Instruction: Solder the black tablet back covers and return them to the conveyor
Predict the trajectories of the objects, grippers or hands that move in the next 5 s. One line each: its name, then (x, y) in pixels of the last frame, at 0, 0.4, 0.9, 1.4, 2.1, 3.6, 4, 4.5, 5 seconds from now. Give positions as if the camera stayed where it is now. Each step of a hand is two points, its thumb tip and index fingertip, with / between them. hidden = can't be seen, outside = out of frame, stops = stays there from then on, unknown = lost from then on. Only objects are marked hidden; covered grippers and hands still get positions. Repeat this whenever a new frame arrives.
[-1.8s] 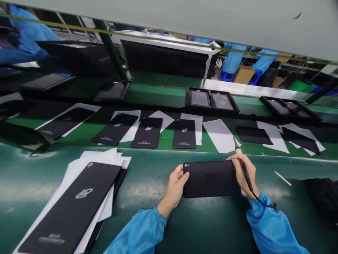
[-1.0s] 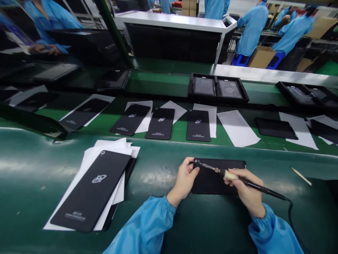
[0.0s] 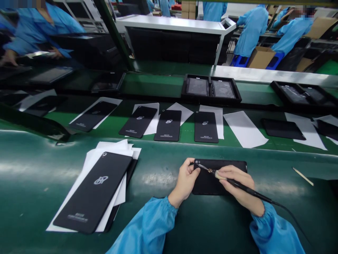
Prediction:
soldering iron: (232, 182) (234, 177) (233, 175) (232, 176) (234, 186) (294, 138) (249, 131) (259, 134) (266, 156)
black tablet back cover: (220, 177) (221, 179) (221, 181) (222, 180) (223, 179) (281, 133) (290, 130) stops
black tablet back cover: (205, 126) (205, 126) (205, 126) (205, 126) (205, 126) (205, 126) (247, 125) (254, 118) hidden
left hand: (203, 169)/(198, 164) (204, 169)/(199, 164) (203, 169)/(199, 164) (204, 169)/(199, 164) (203, 169)/(198, 164) (207, 167)/(203, 163) (205, 167)/(203, 166) (205, 168)/(202, 167) (196, 164)/(195, 158)
right hand: (223, 181)/(218, 178) (223, 176)/(219, 173) (223, 175)/(218, 172) (221, 175)/(217, 172) (226, 181)/(222, 176) (287, 137)/(282, 135) (236, 136)/(241, 132) (252, 132)/(252, 130) (256, 148)/(253, 151)

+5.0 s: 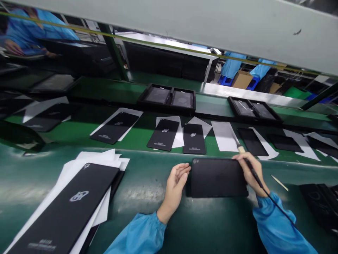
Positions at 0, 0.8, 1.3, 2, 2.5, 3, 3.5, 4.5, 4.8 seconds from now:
soldering iron: (248, 164) (226, 191) (221, 190) (222, 185) (223, 184) (221, 185) (224, 193) (236, 177) (230, 167)
black tablet back cover: (218, 178) (210, 183) (210, 183) (210, 184) (210, 184) (211, 185) (212, 184) (213, 183) (216, 183)
left hand: (187, 173)/(186, 167) (195, 178)/(191, 174) (195, 179)/(190, 175) (195, 179)/(190, 176) (195, 180)/(190, 176) (195, 179)/(190, 176) (196, 179)/(190, 175) (196, 178)/(191, 175) (200, 178)/(195, 173)
right hand: (240, 157)/(238, 160) (217, 190)/(214, 185) (213, 189)/(208, 186) (213, 184)/(208, 181) (213, 184)/(209, 181) (212, 184)/(209, 182) (216, 187)/(212, 187) (224, 178)/(220, 171) (227, 167)/(221, 167)

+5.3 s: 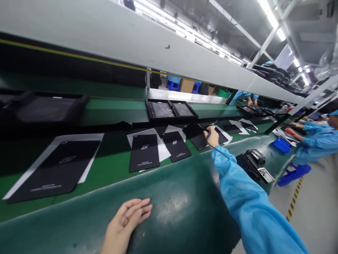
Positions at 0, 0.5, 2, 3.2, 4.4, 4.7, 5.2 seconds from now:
soldering iron: (210, 132) (182, 152) (176, 199) (167, 210) (163, 204) (167, 205) (166, 214)
black tablet back cover: (196, 135) (199, 142) stops
black tablet back cover: (176, 145) (176, 142) (158, 211) (154, 214) (148, 218) (146, 219) (143, 219)
left hand: (143, 207)/(140, 203) (141, 207)/(139, 204) (133, 215)/(129, 211) stops
right hand: (203, 133)/(204, 131) (172, 158)/(179, 151) (166, 202)/(162, 196) (158, 214)/(149, 215) (153, 208)/(147, 208) (157, 209)/(152, 209) (158, 213)/(152, 215)

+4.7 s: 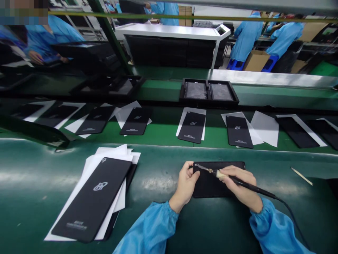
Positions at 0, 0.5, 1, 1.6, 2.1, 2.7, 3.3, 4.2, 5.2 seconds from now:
soldering iron: (233, 179) (232, 185) (223, 196) (237, 161) (246, 147) (254, 134) (254, 155) (237, 183) (237, 182)
black tablet back cover: (219, 179) (220, 179) (221, 178) (242, 175) (274, 156) (310, 135) stops
black tablet back cover: (239, 131) (239, 131) (239, 131) (239, 131) (239, 131) (269, 119) (230, 204) (219, 185) (221, 183)
left hand: (203, 171)/(198, 167) (203, 171)/(198, 167) (203, 171)/(197, 166) (206, 170)/(201, 163) (206, 168)/(203, 165) (204, 169)/(202, 167) (195, 167)/(195, 159) (203, 172)/(199, 167) (204, 172)/(200, 166)
right hand: (223, 177)/(219, 175) (223, 180)/(219, 179) (219, 190)/(215, 188) (234, 159)/(230, 157) unknown

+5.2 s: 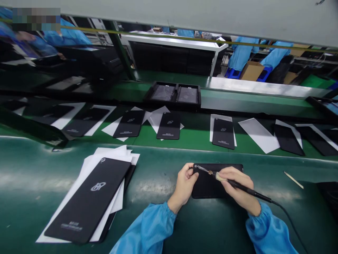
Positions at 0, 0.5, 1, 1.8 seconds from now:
soldering iron: (232, 183) (230, 176) (229, 179) (231, 190)

